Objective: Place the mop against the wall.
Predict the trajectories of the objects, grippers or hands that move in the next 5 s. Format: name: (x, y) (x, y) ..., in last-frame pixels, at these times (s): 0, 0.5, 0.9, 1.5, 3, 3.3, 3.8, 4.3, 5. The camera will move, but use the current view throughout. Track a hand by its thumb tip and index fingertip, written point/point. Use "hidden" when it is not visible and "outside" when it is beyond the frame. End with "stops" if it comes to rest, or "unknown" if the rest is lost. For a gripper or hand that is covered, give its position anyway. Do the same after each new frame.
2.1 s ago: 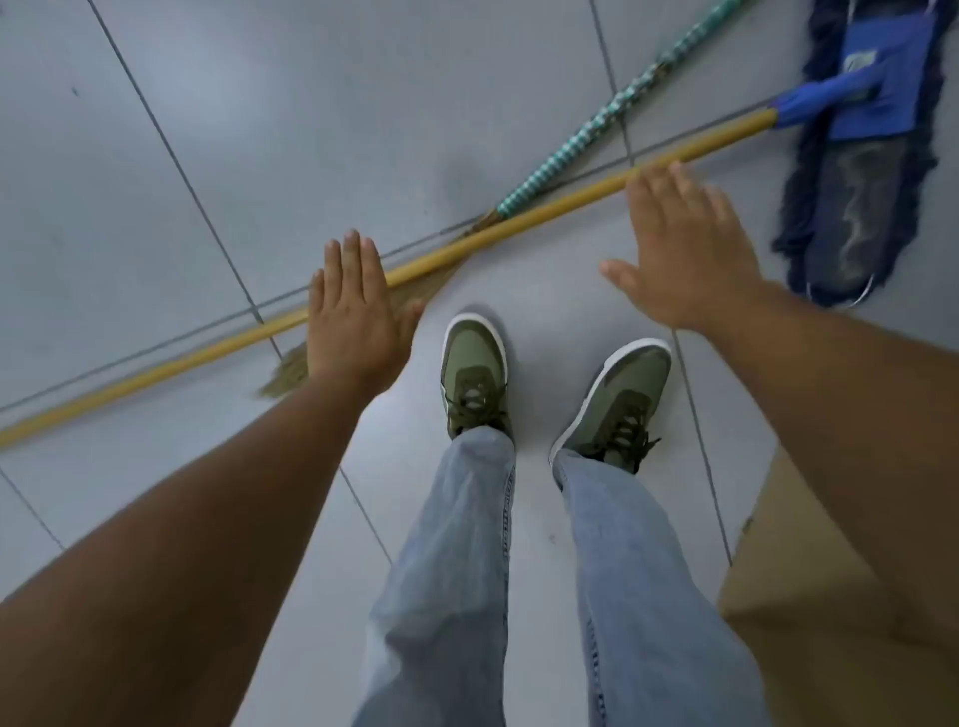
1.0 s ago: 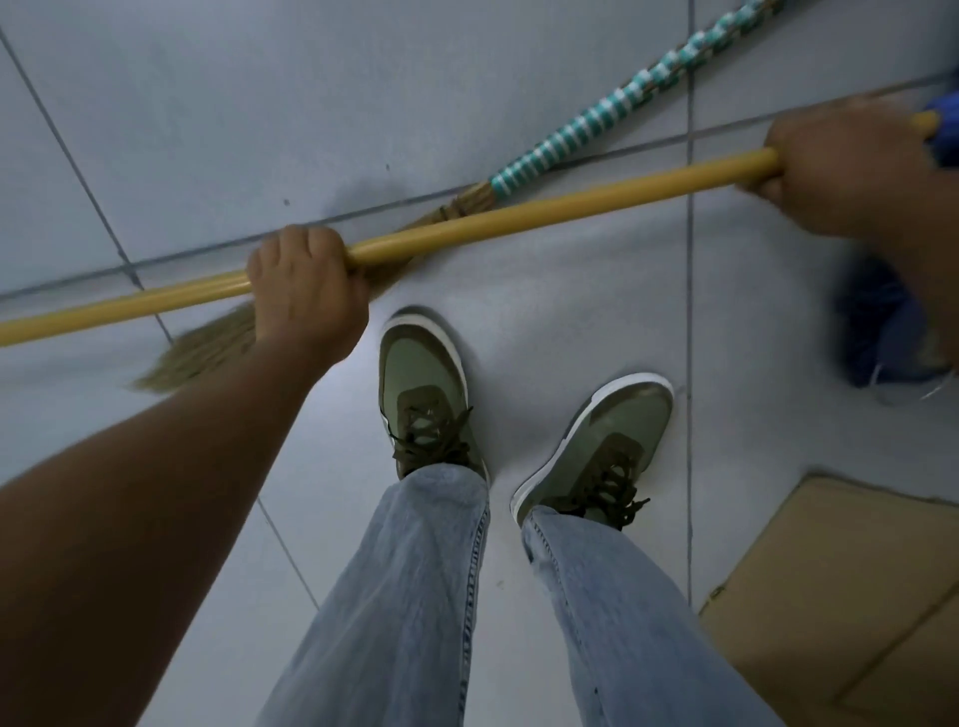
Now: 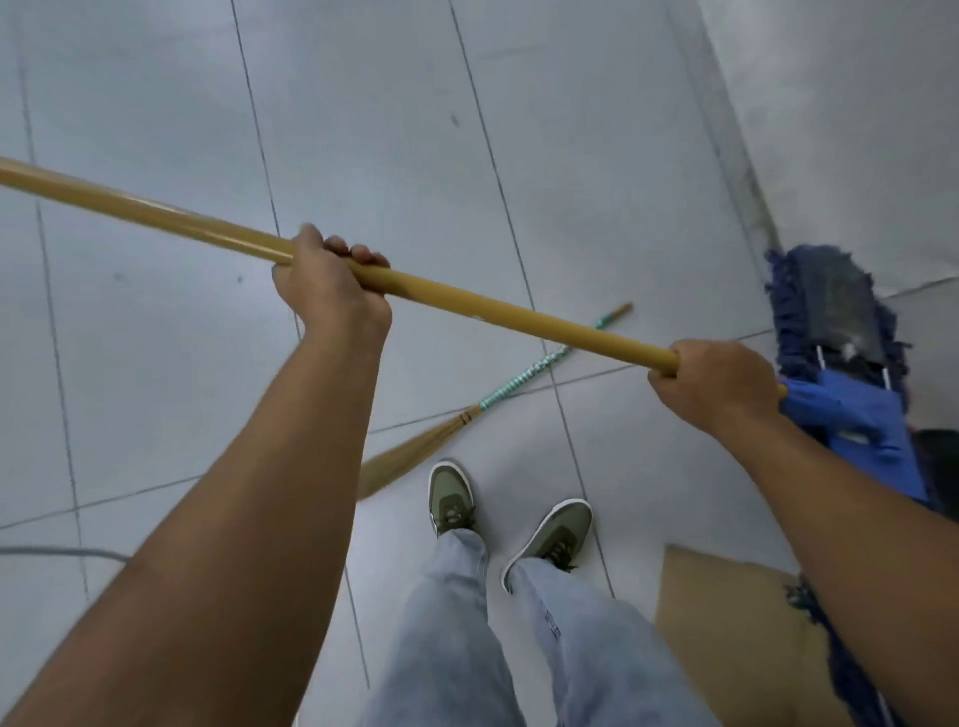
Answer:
blue flat mop with yellow handle: (479, 307) hidden hidden hidden hidden hidden outside outside outside
right hand: (659, 367)/(679, 376) outside outside unknown

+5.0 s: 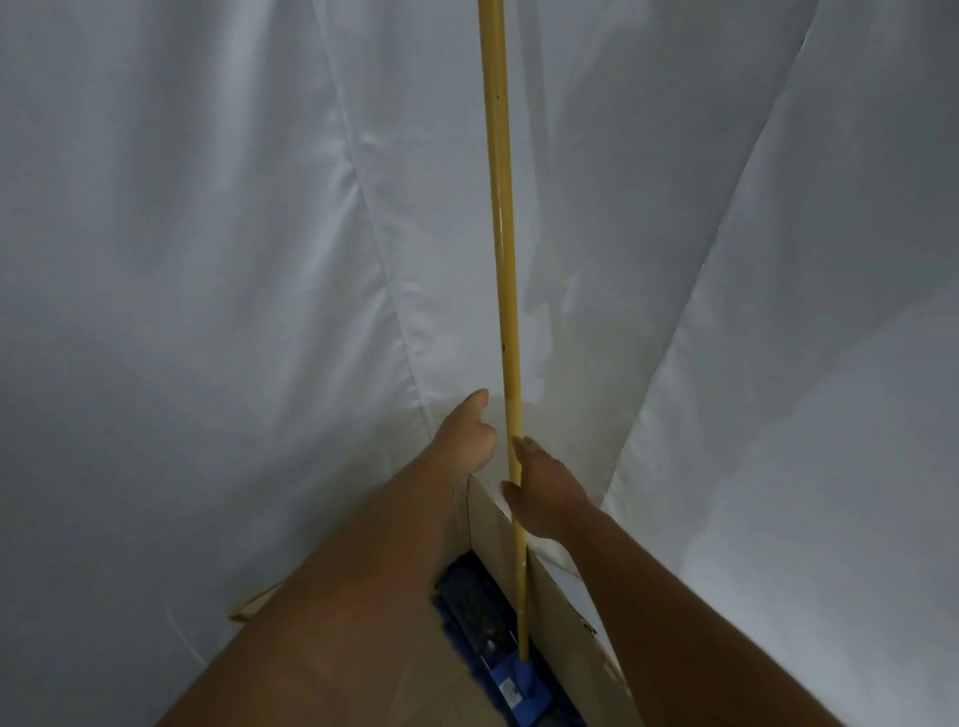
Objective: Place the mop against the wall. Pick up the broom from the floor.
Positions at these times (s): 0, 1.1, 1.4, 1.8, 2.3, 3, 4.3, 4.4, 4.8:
left hand: (481, 433)/(483, 388) (456, 404)/(412, 329) (307, 559)/(201, 477) unknown
right hand: (504, 477)/(517, 428) (603, 385)/(625, 309) (533, 465)/(540, 361) outside unknown

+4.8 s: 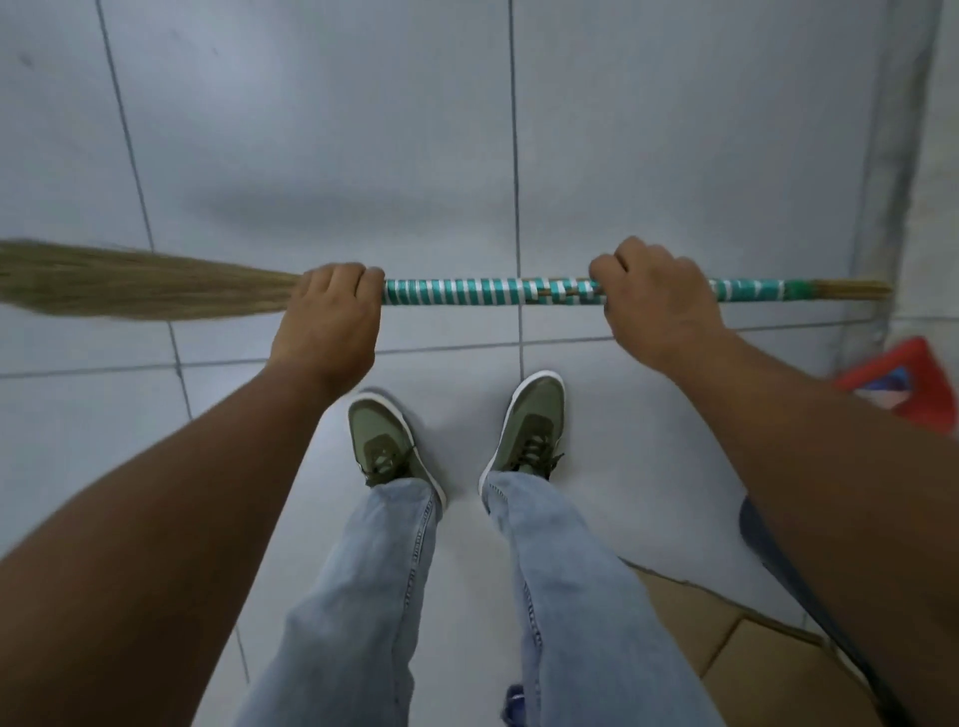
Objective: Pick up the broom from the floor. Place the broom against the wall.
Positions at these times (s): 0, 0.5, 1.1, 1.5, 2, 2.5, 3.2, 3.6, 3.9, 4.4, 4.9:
grass broom with green striped handle: (420, 291) hidden hidden hidden hidden hidden outside outside outside outside (590, 674)

